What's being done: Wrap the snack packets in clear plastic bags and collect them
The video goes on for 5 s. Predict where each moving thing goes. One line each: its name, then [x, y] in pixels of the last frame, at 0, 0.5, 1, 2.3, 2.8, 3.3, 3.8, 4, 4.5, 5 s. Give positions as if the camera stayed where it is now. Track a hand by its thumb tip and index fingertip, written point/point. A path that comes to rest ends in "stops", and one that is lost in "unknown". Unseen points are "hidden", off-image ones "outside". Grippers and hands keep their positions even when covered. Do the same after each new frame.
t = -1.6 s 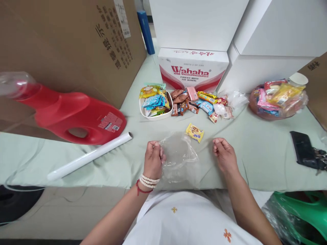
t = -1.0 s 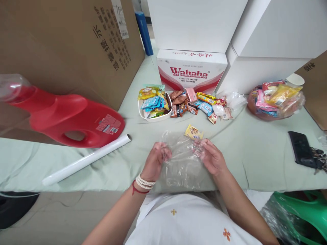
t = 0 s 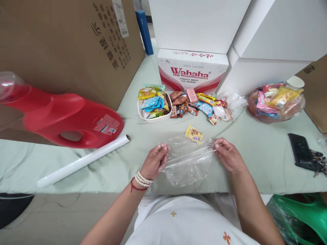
clear plastic bag: [187, 161] [192, 160] [192, 163] [181, 157] [175, 157] [175, 155] [177, 151] [180, 152] [180, 156] [177, 154]
light blue snack packet: [205, 108] [205, 108] [201, 106] [182, 157] [175, 158] [174, 156] [175, 154] [175, 154] [176, 157] [177, 157]
left hand: [168, 144]/[168, 149] [178, 165]/[178, 149] [173, 178]/[176, 149] [159, 174]/[163, 174] [150, 163]/[155, 164] [150, 156]/[153, 161] [150, 156]/[152, 161] [150, 156]/[151, 161] [151, 160]/[152, 156] [166, 158]/[175, 153]
right hand: [216, 145]/[216, 145] [208, 137]/[211, 139] [206, 111]/[209, 106] [205, 174]/[199, 173] [204, 157]/[200, 156] [188, 172]/[196, 174] [208, 162]/[205, 162] [217, 159]/[215, 159] [195, 141]/[193, 133] [182, 147]/[179, 148]

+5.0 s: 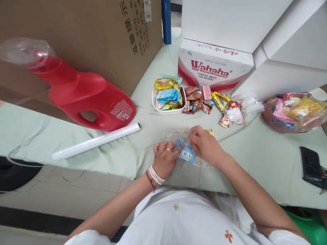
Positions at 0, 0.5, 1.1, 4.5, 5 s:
light blue snack packet: [186, 152] [182, 150] [189, 152] outside outside
brown bowl of wrapped snacks: [294, 112] [294, 112] [294, 112] [315, 111] outside
left hand: [174, 151]/[183, 148] [162, 137]/[163, 134] [186, 152]/[190, 151] unknown
right hand: [192, 143]/[189, 143] [191, 163]/[177, 157] [200, 157]/[194, 151] [292, 130]/[280, 121] [303, 119]/[293, 111]

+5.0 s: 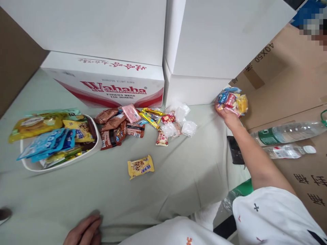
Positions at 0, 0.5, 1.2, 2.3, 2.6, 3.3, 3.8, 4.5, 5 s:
white plastic bowl: [60, 146] [60, 146] [68, 152] [197, 161] [220, 128] [210, 127] stops
clear plastic bag: hidden hidden hidden hidden hidden [176, 147] [143, 187] [155, 187] [163, 189]
right hand: [224, 115]/[217, 110] [216, 105]/[214, 105] [200, 168]/[199, 162] [219, 175]/[218, 161] [218, 140]/[219, 136] [172, 156]/[176, 157] [157, 188]/[160, 187] [165, 185]/[166, 185] [180, 184]/[180, 183]

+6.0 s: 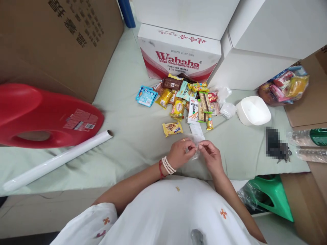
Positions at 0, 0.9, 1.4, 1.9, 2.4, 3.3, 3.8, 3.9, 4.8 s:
clear plastic bag: [195, 148] [188, 156] [190, 158] [187, 160] [190, 157] [192, 148] [195, 154] [194, 151] [195, 149]
left hand: [196, 148]/[194, 152] [193, 151]/[188, 153] [195, 153]/[191, 155] [193, 155]/[189, 158] [187, 153]/[182, 155] [195, 137]/[194, 141] [191, 139]/[188, 146] [192, 141]/[190, 147] [188, 143]/[184, 147]
right hand: [199, 147]/[199, 145] [195, 154]/[195, 155] [199, 157]/[199, 157] [196, 152]/[195, 156] [202, 150]/[197, 150] [200, 153]/[198, 156] [224, 137]/[211, 138] [210, 141]/[203, 144] [210, 149]/[212, 153]

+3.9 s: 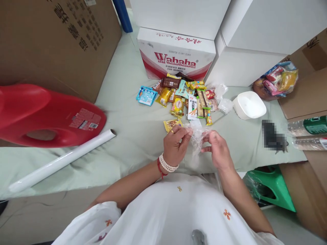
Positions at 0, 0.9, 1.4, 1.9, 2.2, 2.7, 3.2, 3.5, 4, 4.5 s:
clear plastic bag: [196, 142] [197, 141] [199, 147] [201, 149] [199, 126] [196, 133] [196, 137] [194, 141] [197, 147] [187, 146]
left hand: [193, 131]/[191, 138] [189, 135]/[185, 140] [185, 128]/[191, 137] [195, 143]/[192, 143] [188, 133]/[189, 138] [188, 137]/[187, 143] [190, 137]/[186, 142] [193, 146]/[185, 137] [190, 148]/[187, 150] [190, 151]/[185, 144]
right hand: [210, 131]/[203, 136] [210, 140]/[212, 144] [213, 146]/[214, 146] [212, 147]/[216, 149] [231, 127]/[231, 125] [200, 138]/[199, 140] [199, 142]/[199, 143] [199, 145]/[198, 147] [197, 153]/[204, 144] [196, 147]/[192, 146]

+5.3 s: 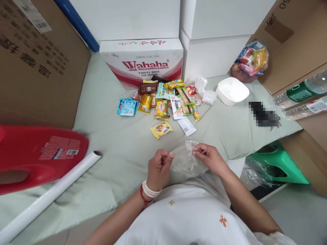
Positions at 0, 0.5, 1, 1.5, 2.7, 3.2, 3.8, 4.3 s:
clear plastic bag: [184, 158] [183, 160] [198, 151] [185, 151] [193, 153] stops
green-edged wafer packet: [185, 98] [185, 98] [185, 98] [185, 98] [185, 98] [187, 97] [187, 106] [176, 152]
left hand: [171, 153]/[167, 160] [180, 148]/[177, 144] [192, 152]/[184, 134] [160, 138]/[162, 150] [170, 159]/[169, 144] [168, 160]/[169, 146] [170, 159]/[168, 143] [160, 161]/[161, 145]
right hand: [193, 151]/[193, 151] [191, 147]/[189, 148] [203, 146]/[201, 147] [204, 145]/[204, 143] [217, 130]/[216, 137] [185, 103]/[193, 105] [190, 113]/[194, 105] [185, 153]/[175, 148]

